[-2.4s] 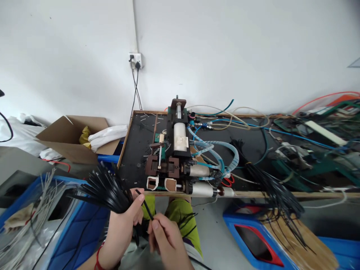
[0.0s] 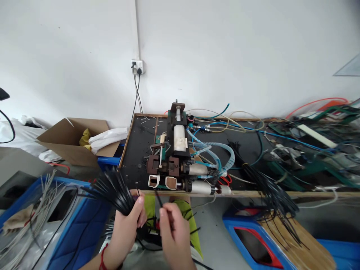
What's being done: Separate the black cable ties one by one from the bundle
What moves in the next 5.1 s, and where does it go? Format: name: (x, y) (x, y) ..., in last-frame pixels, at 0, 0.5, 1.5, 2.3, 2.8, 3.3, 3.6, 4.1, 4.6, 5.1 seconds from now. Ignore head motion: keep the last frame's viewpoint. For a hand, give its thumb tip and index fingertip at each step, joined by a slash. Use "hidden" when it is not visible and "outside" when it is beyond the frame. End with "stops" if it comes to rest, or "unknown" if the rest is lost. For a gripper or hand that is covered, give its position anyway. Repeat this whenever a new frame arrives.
bundle of black cable ties: (118, 196) (124, 189) (121, 184) (119, 184) (117, 190) (133, 198) (128, 193) (121, 183) stops
black cable tie: (161, 205) (152, 212) (163, 192) (161, 191) (162, 202) hidden hidden hidden hidden hidden
black cable tie: hidden hidden hidden hidden (145, 189) (160, 201) (161, 202) (166, 197) (165, 194) (164, 193)
left hand: (142, 195)/(143, 201) (148, 191)/(146, 199) (142, 184)/(141, 189) (142, 186)/(141, 190) (144, 191)/(140, 195) (160, 204)/(156, 213) (151, 197)/(153, 198) (140, 184)/(143, 185) (143, 184)/(143, 199) (144, 186)/(141, 192)
right hand: (163, 209)/(159, 214) (153, 213)/(149, 219) (165, 192)/(163, 205) (162, 191)/(159, 202) (162, 205)/(163, 225) (163, 202)/(156, 204) (164, 204)/(158, 208) (170, 198)/(166, 217) (167, 193)/(167, 207) (167, 192)/(167, 205)

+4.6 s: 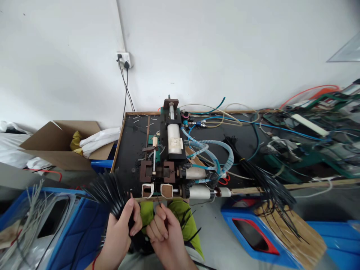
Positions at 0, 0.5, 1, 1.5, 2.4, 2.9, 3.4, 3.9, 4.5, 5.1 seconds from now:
bundle of black cable ties: (111, 197) (109, 200) (105, 205) (111, 214) (113, 209) (115, 204) (103, 199) (106, 198) (106, 200) (104, 208)
black cable tie: hidden hidden (130, 200) (141, 210) (145, 221) (148, 219) (151, 214) (156, 204) (155, 204) (156, 212)
black cable tie: hidden hidden hidden hidden hidden hidden (126, 190) (128, 189) (129, 191) (132, 200)
left hand: (134, 197)/(135, 213) (135, 199)/(133, 205) (132, 201)/(129, 209) (142, 218)/(137, 221) (141, 210)/(140, 218) (142, 207)/(142, 208) (130, 195)/(128, 198) (132, 195)/(130, 198) (131, 196)/(129, 194) (134, 206)/(130, 208)
right hand: (162, 204)/(163, 219) (162, 202)/(162, 217) (160, 203)/(153, 216) (182, 231)/(189, 256) (146, 230)/(142, 243) (149, 225)/(149, 238) (155, 219)/(151, 233) (157, 208)/(156, 219) (158, 207)/(156, 218) (156, 220)/(152, 233)

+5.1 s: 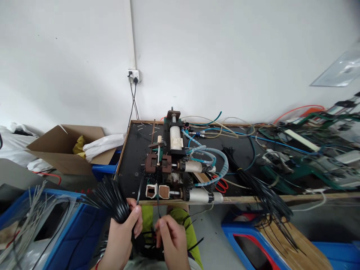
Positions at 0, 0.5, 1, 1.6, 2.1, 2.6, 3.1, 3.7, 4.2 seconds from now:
bundle of black cable ties: (114, 202) (128, 211) (123, 201) (119, 193) (119, 196) (117, 198) (109, 208) (129, 216) (116, 207)
black cable tie: (138, 197) (156, 212) (150, 215) (160, 203) (157, 202) (157, 202) (157, 208) hidden hidden
black cable tie: hidden hidden hidden hidden hidden hidden (133, 200) (159, 210) (149, 220)
left hand: (140, 203)/(136, 206) (156, 218)/(150, 221) (146, 203)/(146, 204) (134, 195)/(139, 200) (137, 197)/(137, 198) (135, 197)/(136, 210) (132, 207)/(131, 215) (152, 224)/(147, 229) (141, 208)/(141, 205)
right hand: (159, 218)/(154, 231) (169, 220)/(164, 218) (150, 221)/(145, 229) (162, 205)/(157, 215) (159, 204)/(155, 214) (158, 204)/(154, 213) (159, 210)/(152, 222) (158, 215)/(154, 216) (150, 224)/(145, 232)

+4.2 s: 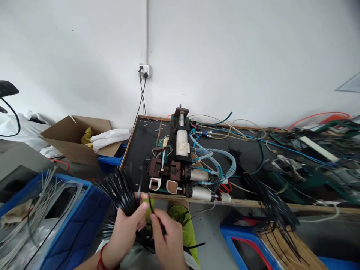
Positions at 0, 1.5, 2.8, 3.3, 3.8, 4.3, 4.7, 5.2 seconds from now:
bundle of black cable ties: (123, 195) (120, 183) (122, 187) (116, 192) (123, 204) (110, 201) (117, 192) (116, 189)
black cable tie: (152, 211) (162, 193) (161, 194) (162, 196) hidden hidden hidden hidden
black cable tie: hidden hidden (139, 184) (136, 187) (148, 202) (179, 199) (149, 209) (163, 197)
left hand: (146, 198)/(145, 197) (135, 187)/(138, 199) (140, 188)/(139, 189) (136, 193)/(136, 193) (143, 210)/(145, 208) (137, 199)/(139, 199) (142, 192)/(142, 193) (134, 190)/(141, 191)
right hand: (153, 214)/(148, 221) (163, 196)/(161, 203) (163, 194)/(161, 203) (164, 194)/(156, 201) (199, 231)/(209, 254) (172, 202)/(163, 205) (148, 212)/(143, 226) (166, 199)/(163, 210)

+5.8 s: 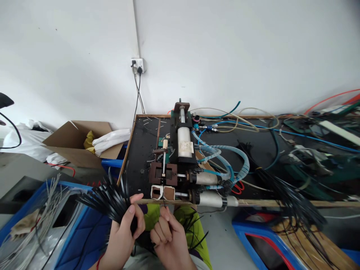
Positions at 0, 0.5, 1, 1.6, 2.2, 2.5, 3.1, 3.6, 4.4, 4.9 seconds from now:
bundle of black cable ties: (114, 204) (112, 210) (136, 226) (122, 209) (118, 199) (115, 196) (117, 196) (115, 204) (122, 218) (117, 205)
black cable tie: (165, 206) (162, 221) hidden hidden hidden hidden hidden hidden hidden hidden
black cable tie: hidden (136, 203) (166, 218) (154, 226) (158, 220) (169, 209) (165, 206) (165, 207) hidden hidden
black cable tie: hidden hidden hidden hidden hidden hidden hidden (142, 200) (170, 214) (155, 219)
left hand: (134, 204)/(138, 195) (137, 215)/(138, 237) (160, 240)/(162, 245) (149, 213)/(148, 211) (141, 198)/(139, 191) (130, 196)/(138, 191) (138, 197)/(138, 206) (141, 205)/(139, 209) (149, 219)/(151, 227) (147, 206)/(145, 203)
right hand: (168, 209)/(167, 221) (164, 228)/(165, 249) (162, 222)/(156, 224) (152, 229)/(148, 247) (161, 224)/(155, 241) (171, 213)/(168, 225) (168, 209)/(167, 220) (164, 210)/(157, 217) (166, 215)/(157, 220) (152, 223)/(148, 234)

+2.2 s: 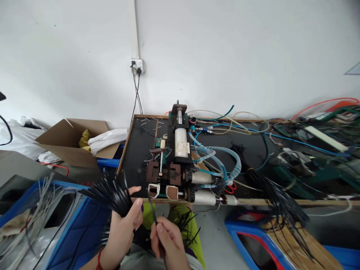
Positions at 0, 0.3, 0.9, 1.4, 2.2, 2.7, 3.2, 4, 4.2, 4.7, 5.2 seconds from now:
bundle of black cable ties: (115, 197) (113, 194) (115, 194) (112, 202) (120, 215) (114, 203) (110, 195) (111, 196) (113, 199) (121, 206) (115, 209)
black cable tie: (155, 217) (165, 207) (162, 204) (161, 205) hidden hidden hidden hidden hidden hidden hidden
black cable tie: hidden hidden hidden (140, 198) (167, 211) (151, 216) (163, 205) (160, 204) (160, 207) hidden hidden
black cable tie: hidden hidden hidden hidden hidden hidden hidden hidden (139, 195) (149, 205) (179, 204)
left hand: (139, 196)/(136, 189) (128, 194)/(135, 189) (135, 194)/(135, 204) (138, 203)/(136, 207) (146, 216)/(148, 223) (144, 203)/(142, 201) (125, 196)/(135, 192) (136, 197)/(133, 206) (139, 200)/(136, 207) (144, 211)/(143, 215) (143, 210)/(146, 205)
right hand: (158, 221)/(151, 238) (167, 210)/(165, 222) (165, 207)/(163, 217) (161, 208)/(153, 215) (163, 211)/(154, 216) (149, 220)/(145, 231) (163, 208)/(162, 220) (161, 206)/(159, 219) (163, 205)/(157, 216) (196, 230)/(204, 258) (172, 207)/(162, 217)

